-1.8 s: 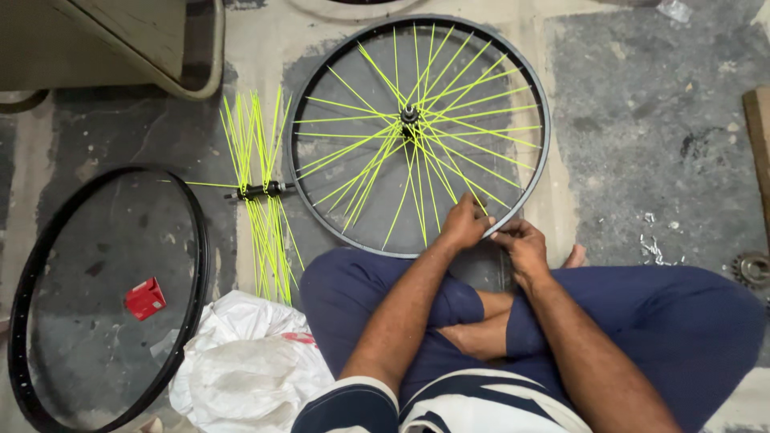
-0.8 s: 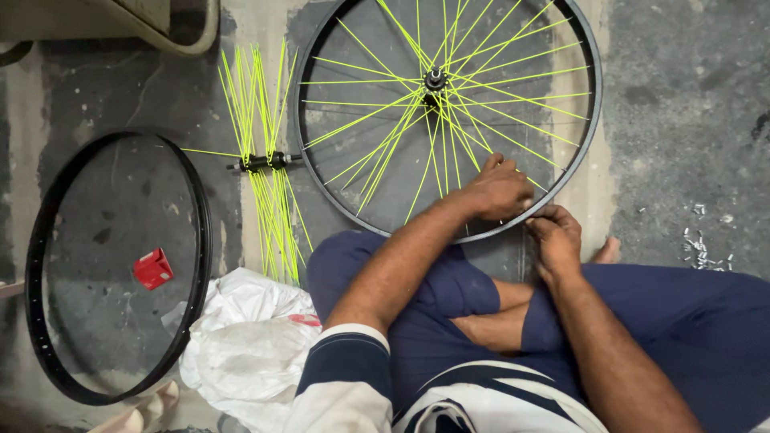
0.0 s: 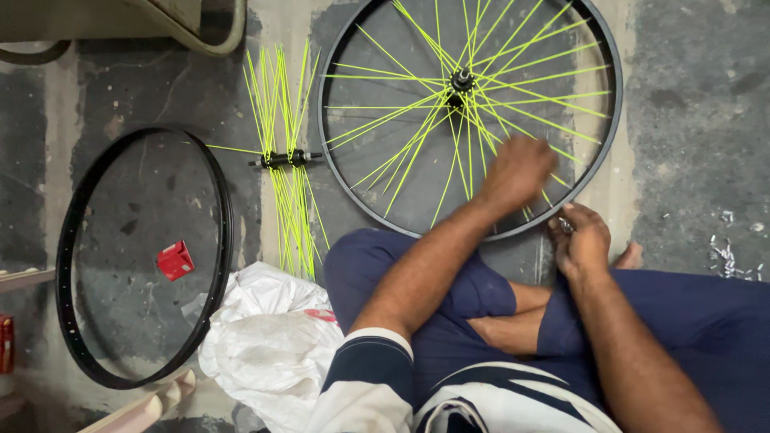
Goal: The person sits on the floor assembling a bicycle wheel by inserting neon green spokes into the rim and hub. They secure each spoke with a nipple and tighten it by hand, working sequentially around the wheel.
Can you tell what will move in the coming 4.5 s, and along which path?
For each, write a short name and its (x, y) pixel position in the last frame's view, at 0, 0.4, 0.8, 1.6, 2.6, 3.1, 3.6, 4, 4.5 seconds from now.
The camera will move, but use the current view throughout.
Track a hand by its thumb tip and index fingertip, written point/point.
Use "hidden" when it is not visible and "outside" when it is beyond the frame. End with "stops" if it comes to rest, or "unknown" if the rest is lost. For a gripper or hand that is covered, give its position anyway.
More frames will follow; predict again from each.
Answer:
left hand: (543, 172)/(543, 162) (488, 112)/(486, 111) (475, 113)/(479, 122) (437, 130)/(434, 126) (439, 157)/(437, 157) (514, 171)/(513, 167) (521, 202)/(502, 181) (516, 198)/(500, 184) (538, 191)/(523, 187)
right hand: (567, 208)/(567, 206) (536, 212)/(540, 222) (541, 214)/(547, 222) (542, 213)/(550, 220) (523, 222)/(551, 219) (524, 223)/(555, 214) (545, 210)/(556, 208) (560, 205)/(568, 196) (570, 226)/(566, 218)

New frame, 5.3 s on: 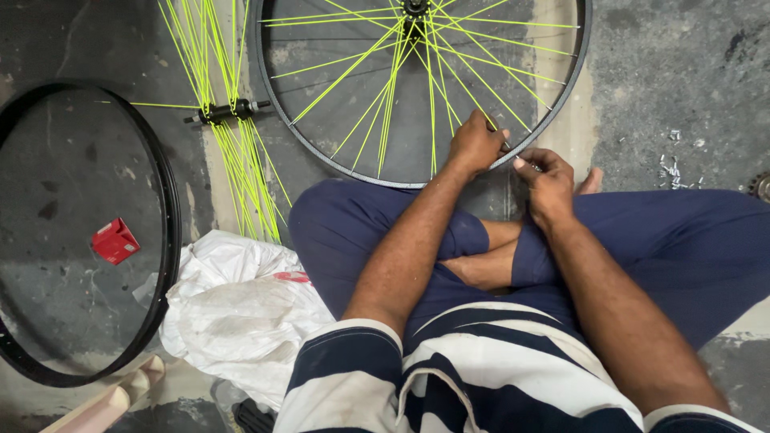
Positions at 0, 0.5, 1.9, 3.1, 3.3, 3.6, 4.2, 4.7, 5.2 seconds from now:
left hand: (506, 132)/(486, 127) (507, 131)/(489, 125) (510, 155)/(517, 138) (509, 152)/(525, 139) (510, 154)/(523, 141) (511, 152)/(524, 143) (509, 149)/(523, 137) (512, 137)/(518, 122) (461, 143)/(450, 134)

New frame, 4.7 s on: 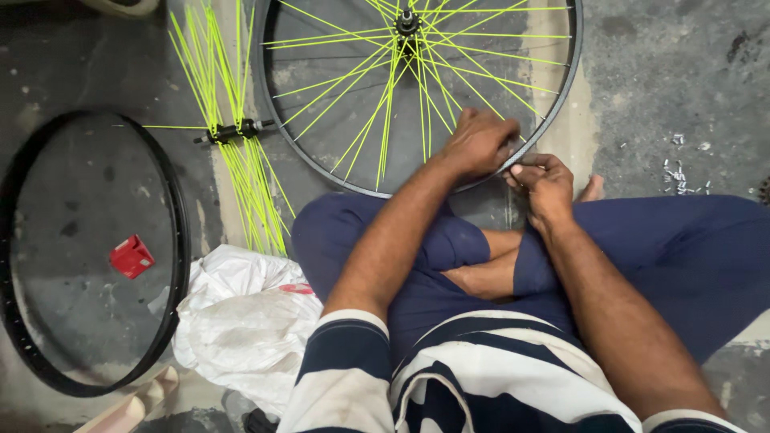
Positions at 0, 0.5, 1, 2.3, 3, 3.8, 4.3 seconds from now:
bicycle wheel with neon green spokes: (417, 47) (425, 46) (418, 49) (412, 56) (410, 62) (420, 46) (425, 43)
left hand: (505, 142)/(511, 127) (456, 149)/(446, 141) (483, 151)/(475, 145) (490, 159)/(476, 139) (486, 165)/(474, 144) (494, 160)/(477, 135) (496, 158)/(494, 143)
right hand: (517, 166)/(523, 160) (512, 164)/(521, 160) (506, 174)/(509, 174) (491, 177)/(505, 173) (488, 180)/(493, 173) (492, 176)/(500, 168) (509, 169)/(507, 166)

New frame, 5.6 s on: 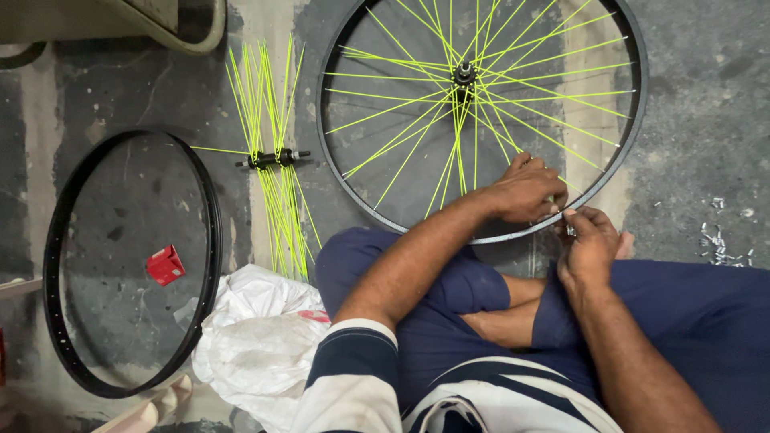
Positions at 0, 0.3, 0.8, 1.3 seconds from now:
left hand: (559, 208)/(556, 203) (559, 209)/(555, 205) (561, 213)/(556, 209) (490, 142)/(481, 133)
right hand: (570, 212)/(576, 211) (571, 212)/(577, 210) (571, 214)/(581, 211) (552, 205)/(545, 212)

